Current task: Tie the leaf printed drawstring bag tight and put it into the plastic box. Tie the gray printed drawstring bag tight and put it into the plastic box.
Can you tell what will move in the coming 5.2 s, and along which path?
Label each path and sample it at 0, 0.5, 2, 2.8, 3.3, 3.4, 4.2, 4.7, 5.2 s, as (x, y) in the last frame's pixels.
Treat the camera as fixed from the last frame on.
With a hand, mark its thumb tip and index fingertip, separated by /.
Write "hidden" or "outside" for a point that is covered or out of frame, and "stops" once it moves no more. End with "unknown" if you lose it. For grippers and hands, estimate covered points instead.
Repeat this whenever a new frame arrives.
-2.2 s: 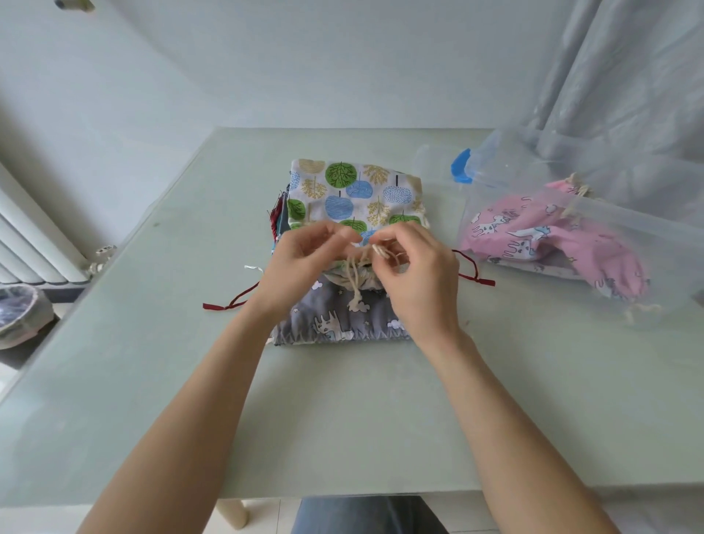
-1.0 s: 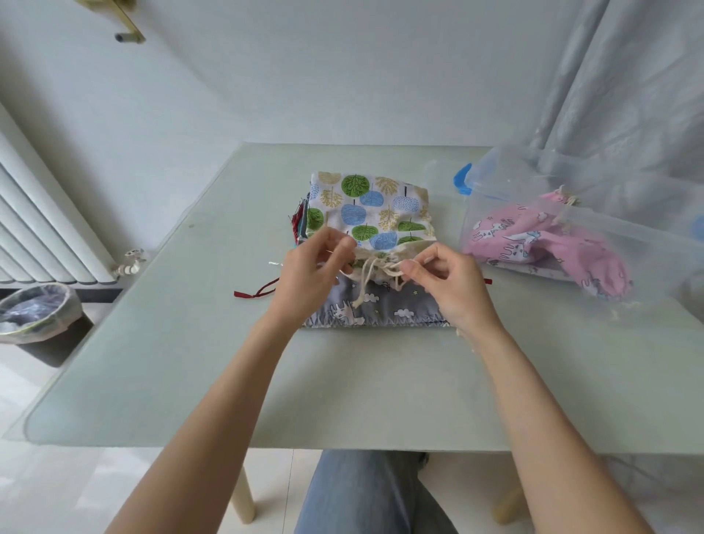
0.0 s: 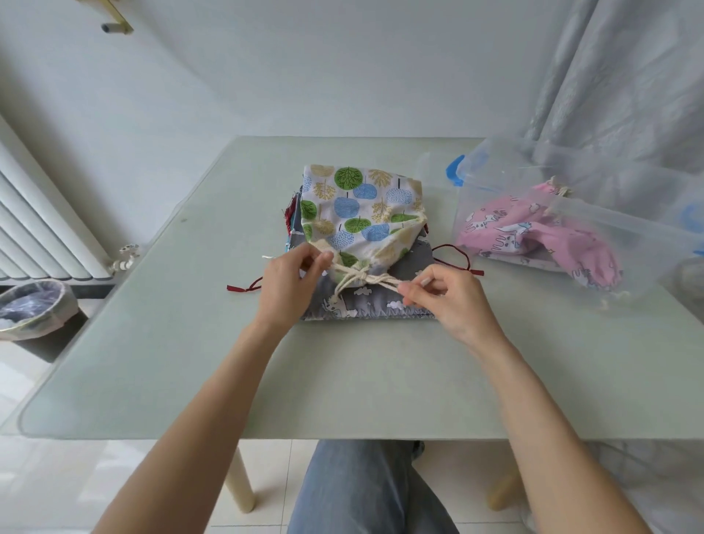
leaf printed drawstring bag: (362, 218) (357, 212) (464, 88) (547, 204) (533, 223) (534, 223) (556, 215) stops
gray printed drawstring bag: (365, 299) (365, 299) (365, 299) (365, 299) (365, 299) (365, 299) (377, 234) (360, 244) (358, 224)
left hand: (327, 252)/(321, 270) (295, 201)/(303, 193) (404, 9)/outside (544, 179)/(559, 142) (526, 196)/(534, 168) (533, 176)/(537, 161) (363, 307)/(357, 279) (279, 315)/(280, 309) (252, 261)/(262, 270)
right hand: (395, 284)/(406, 292) (358, 300)/(346, 250) (490, 25)/outside (636, 204)/(589, 207) (546, 213)/(536, 183) (548, 208)/(537, 178) (431, 315)/(438, 295) (452, 276)/(449, 280) (455, 241)/(447, 255)

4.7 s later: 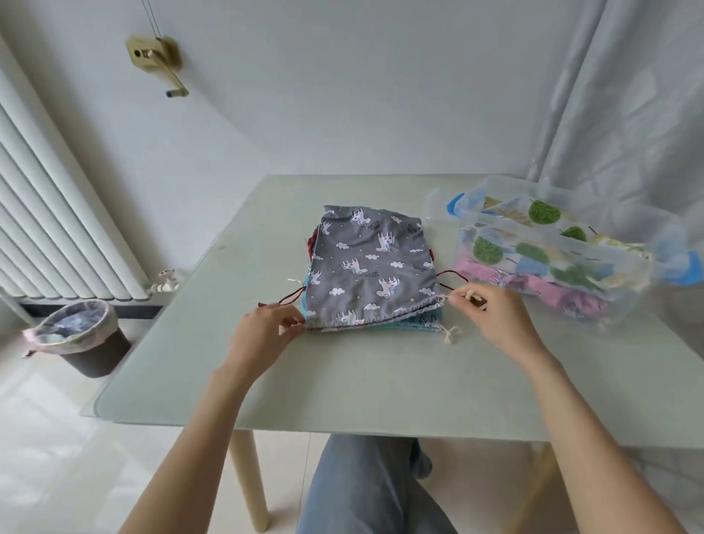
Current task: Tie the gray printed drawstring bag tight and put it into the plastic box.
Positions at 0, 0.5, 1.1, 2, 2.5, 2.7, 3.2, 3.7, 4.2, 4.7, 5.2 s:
gray printed drawstring bag: (370, 268) (368, 254) (367, 251) (367, 251) (364, 251) (360, 248) (366, 256) (369, 249) (369, 241) (370, 239) (366, 236)
left hand: (301, 328)/(302, 323) (282, 281)/(289, 288) (259, 262)/(261, 265) (311, 298)/(306, 304) (299, 250)/(315, 237) (328, 214)/(333, 204) (341, 202)/(348, 202) (369, 241)/(366, 233) (366, 255)/(369, 259) (371, 263)/(368, 257) (289, 240)/(301, 239)
right hand: (450, 297)/(448, 300) (448, 266)/(444, 279) (475, 246)/(468, 264) (435, 299)/(441, 302) (404, 255)/(393, 242) (353, 253)/(354, 246) (347, 231)/(346, 230) (370, 243)/(369, 243) (384, 255)/(383, 259) (378, 247)/(377, 249) (416, 231)/(404, 228)

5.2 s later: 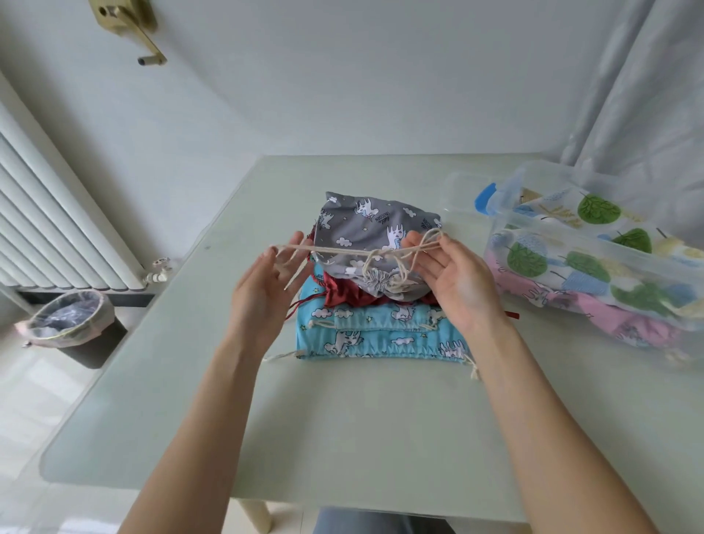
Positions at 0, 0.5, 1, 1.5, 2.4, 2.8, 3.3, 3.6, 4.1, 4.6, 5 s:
gray printed drawstring bag: (374, 240) (377, 251) (378, 254) (377, 255) (378, 263) (376, 252) (379, 240) (379, 245) stops
left hand: (278, 250)/(291, 251) (308, 258)/(311, 265) (288, 279)/(290, 284) (323, 311)/(332, 298) (329, 320)/(324, 330) (364, 279)/(366, 301) (382, 268)/(391, 253) (382, 273)/(392, 262) (376, 284)/(376, 261) (389, 295)/(374, 278) (381, 269)/(382, 268)
right hand: (437, 237)/(422, 234) (460, 253)/(458, 260) (470, 259)/(463, 271) (473, 291)/(481, 268) (449, 320)/(455, 334) (413, 256)/(402, 267) (386, 261)/(385, 254) (373, 266)/(364, 262) (373, 270)/(379, 282) (384, 266)/(386, 287) (384, 266)/(378, 284)

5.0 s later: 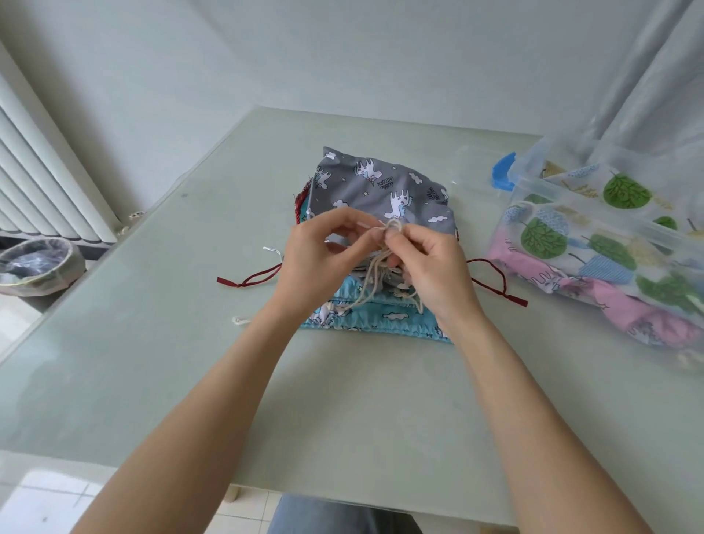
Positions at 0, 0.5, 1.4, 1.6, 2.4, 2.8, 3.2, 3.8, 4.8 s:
gray printed drawstring bag: (383, 205) (383, 205) (380, 205) (378, 206) (383, 209) (395, 218) (389, 214) (386, 207) (633, 35)
left hand: (382, 230)/(384, 228) (391, 255)/(383, 243) (381, 236)/(387, 247) (375, 233)/(378, 242) (356, 226)/(346, 233) (362, 251)/(353, 257) (333, 204)/(342, 191) (366, 190)/(325, 145) (611, 67)/outside
right hand: (385, 228)/(377, 247) (388, 238)/(382, 244) (395, 227)/(410, 229) (395, 233)/(413, 237) (412, 258)/(426, 261) (440, 291)/(447, 296) (413, 332)/(399, 259) (377, 179)/(377, 170) outside

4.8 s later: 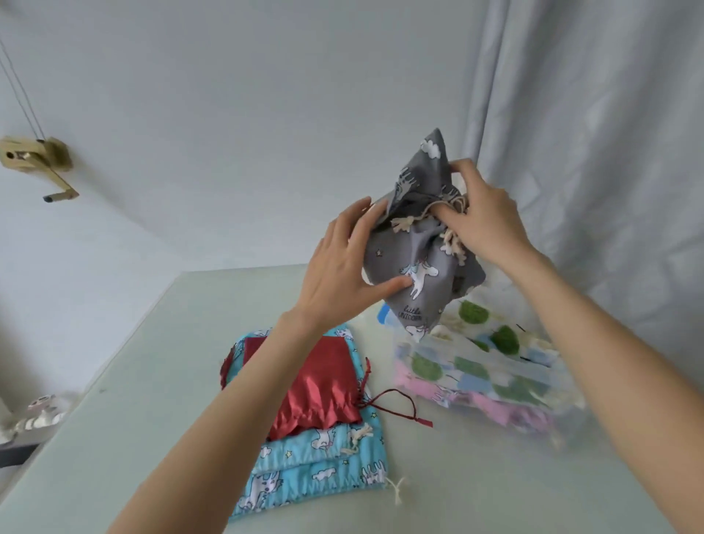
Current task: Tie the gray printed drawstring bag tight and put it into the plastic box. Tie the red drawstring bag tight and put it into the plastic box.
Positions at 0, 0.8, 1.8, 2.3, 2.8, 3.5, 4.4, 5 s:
gray printed drawstring bag: (424, 244) (502, 333) (488, 326) stops
red satin drawstring bag: (310, 383) (310, 383) (310, 383) (300, 382) (292, 385) (285, 387) (313, 387) (296, 392)
left hand: (411, 276)/(382, 202) (483, 311)/(491, 272) (289, 394)/(292, 375) (248, 436)/(247, 418) (222, 416)/(226, 420) (212, 409)/(221, 412) (165, 393)/(175, 404) (206, 384)/(209, 401)
right hand: (435, 200)/(442, 172) (500, 328)/(480, 285) (361, 393)/(341, 386) (368, 407)/(356, 380) (373, 389)/(370, 387) (347, 421)/(351, 406) (376, 368)/(382, 385) (358, 383)/(365, 394)

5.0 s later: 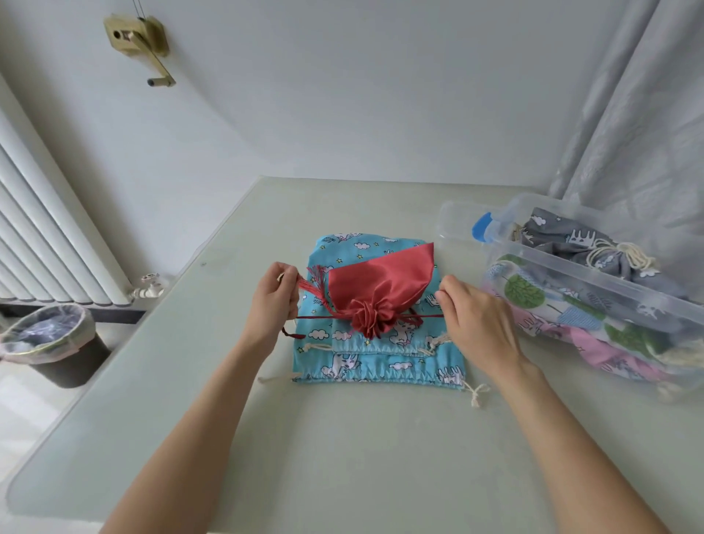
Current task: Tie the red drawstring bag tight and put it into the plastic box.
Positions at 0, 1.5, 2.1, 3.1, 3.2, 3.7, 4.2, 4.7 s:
red satin drawstring bag: (378, 288) (383, 291) (386, 280) (388, 280) (389, 277) (389, 288) (388, 295) (383, 297)
left hand: (292, 268)/(295, 283) (367, 231)/(374, 231) (376, 210)/(381, 236) (377, 226)/(382, 225) (365, 216)/(374, 222) (318, 275)/(309, 285) (353, 316)/(356, 305) (349, 320)/(351, 318)
right hand: (442, 292)/(448, 303) (380, 228)/(380, 227) (400, 228)/(399, 220) (395, 231)/(401, 209) (399, 227)/(405, 204) (441, 309)/(437, 286) (428, 321)/(427, 312) (420, 314)/(420, 326)

